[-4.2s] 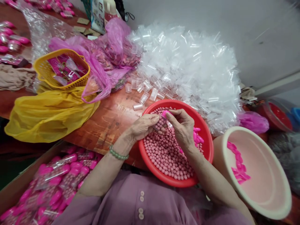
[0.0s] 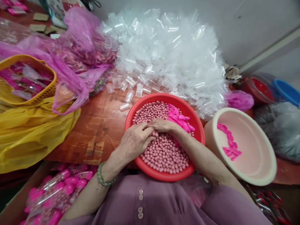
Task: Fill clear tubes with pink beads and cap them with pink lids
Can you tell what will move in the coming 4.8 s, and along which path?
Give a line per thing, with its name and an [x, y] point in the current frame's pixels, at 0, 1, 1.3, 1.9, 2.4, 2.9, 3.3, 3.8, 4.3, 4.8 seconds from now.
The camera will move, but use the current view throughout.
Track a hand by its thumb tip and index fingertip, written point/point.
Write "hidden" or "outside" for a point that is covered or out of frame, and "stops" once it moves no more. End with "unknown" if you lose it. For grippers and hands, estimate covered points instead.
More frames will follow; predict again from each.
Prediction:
clear tube of pink beads: [155, 133] [152, 128] [151, 126] [150, 122] [150, 118] [151, 119] [149, 120] [150, 121] [150, 124] [151, 123]
pink lid: hidden [167, 102] [170, 114] [155, 115] [159, 111] [159, 110] [156, 112] [158, 111] [153, 113] [156, 111]
left hand: [154, 136]/[153, 132] [152, 135]/[155, 125] [154, 129]/[157, 126] [158, 127]/[157, 122] [159, 124]/[156, 122] [158, 125]/[157, 119] [157, 126]/[156, 121] [159, 126]/[156, 122] [152, 130]/[158, 123] [148, 125]/[157, 121]
right hand: [148, 129]/[152, 136] [166, 103]/[166, 101] [168, 100]/[168, 97] [158, 107]/[155, 102] [159, 109]/[155, 103] [159, 111]/[156, 104] [157, 116]/[154, 108] [159, 114]/[154, 110] [154, 117]/[151, 112] [159, 114]/[154, 109]

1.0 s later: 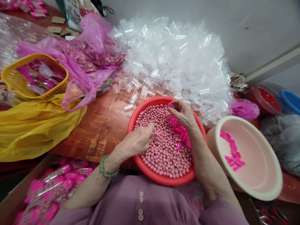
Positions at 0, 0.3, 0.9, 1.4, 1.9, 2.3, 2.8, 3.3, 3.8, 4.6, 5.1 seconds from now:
clear tube of pink beads: [154, 130] [154, 128] [153, 125] [153, 120] [153, 122] [152, 122] [152, 123] [153, 127] [153, 125] [151, 128] [151, 121]
pink lid: [171, 106] [172, 117] [158, 118] [162, 114] [162, 113] [159, 115] [161, 114] [156, 116] [159, 114] [154, 114] [155, 114]
left hand: [154, 137]/[157, 128] [156, 132]/[160, 129] [160, 129]/[160, 124] [161, 127]/[158, 125] [160, 127]/[160, 122] [160, 129]/[159, 123] [162, 129]/[158, 125] [154, 132]/[160, 126] [151, 127]/[160, 124] [151, 126]/[159, 127] [157, 123]/[159, 122]
right hand: [169, 107]/[169, 105] [171, 104]/[172, 101] [161, 110]/[159, 105] [162, 113]/[159, 106] [162, 114]/[160, 107] [159, 118]/[157, 111] [162, 117]/[158, 113] [157, 119]/[154, 115] [162, 117]/[157, 112] [158, 117]/[154, 115] [157, 115]/[155, 110]

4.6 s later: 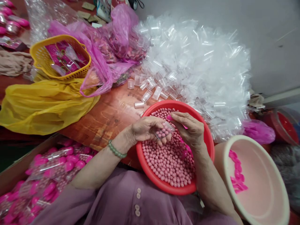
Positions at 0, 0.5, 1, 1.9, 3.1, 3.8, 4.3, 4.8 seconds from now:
clear tube of pink beads: [164, 131] [166, 124] [163, 122] [161, 122] [160, 124] [153, 137] hidden hidden
pink lid: [169, 117] [170, 117] [168, 116] [166, 117] [164, 116] [152, 128] hidden hidden
left hand: [164, 129]/[172, 132] [173, 127]/[172, 126] [173, 125]/[179, 120] [168, 124]/[176, 119] [160, 102]/[175, 122] [152, 124]/[159, 122] [85, 164]/[91, 166] unknown
right hand: [172, 121]/[169, 118] [171, 119]/[171, 113] [170, 117]/[170, 114] [168, 119]/[168, 117] [157, 131]/[163, 110] [149, 143]/[148, 123] [178, 110]/[179, 112] [155, 135]/[154, 130]

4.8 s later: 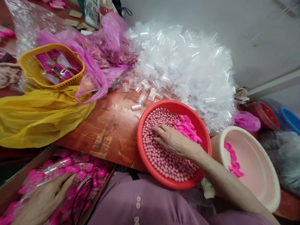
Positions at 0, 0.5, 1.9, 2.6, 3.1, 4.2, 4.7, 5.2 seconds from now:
empty clear tube: [136, 108] [136, 108] [136, 108] [136, 108] [136, 108] [132, 101] hidden hidden
right hand: [156, 134]/[153, 130] [158, 108]/[160, 110] [158, 119]/[161, 117] [166, 137]/[164, 140] [171, 135]/[170, 136] [184, 121]/[185, 119] unknown

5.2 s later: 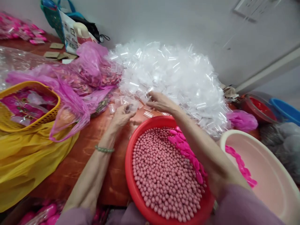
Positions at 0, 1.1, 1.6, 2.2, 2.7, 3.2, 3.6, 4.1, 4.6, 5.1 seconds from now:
bunch of empty clear tubes: hidden [155, 105] [159, 107] [160, 105] [168, 95] [169, 131] [168, 128] [169, 132] [167, 139] [167, 139]
right hand: [147, 105]/[144, 103] [168, 122]/[168, 108] [155, 114]/[160, 103] [157, 109]/[156, 104] [166, 105]/[167, 91] [168, 138]/[165, 118] [171, 134]/[170, 118] [165, 162]/[162, 141] [171, 165]/[162, 148] [173, 165]/[169, 171]

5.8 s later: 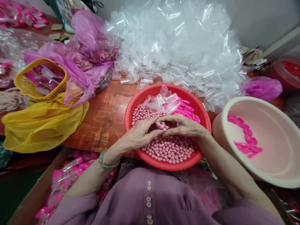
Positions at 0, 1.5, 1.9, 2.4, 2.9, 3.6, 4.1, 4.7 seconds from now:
clear tube of pink beads: [162, 125] [157, 121] [156, 122] [156, 119] [152, 121] [156, 122] [159, 127] [155, 127]
pink lid: hidden hidden hidden hidden [194, 137] [195, 124] [178, 126] [168, 132]
left hand: [162, 133]/[167, 116] [158, 126]/[157, 127] [157, 127]/[159, 125] [158, 123]/[156, 124] [160, 126]/[156, 123] [164, 130]/[163, 123] [173, 134]/[164, 128] [168, 135]/[160, 127]
right hand: [163, 135]/[153, 124] [157, 130]/[158, 120] [156, 129]/[155, 122] [161, 127]/[166, 119] [193, 116]/[193, 115] [191, 125]/[192, 121] [189, 119]/[193, 117] [170, 136]/[164, 125]

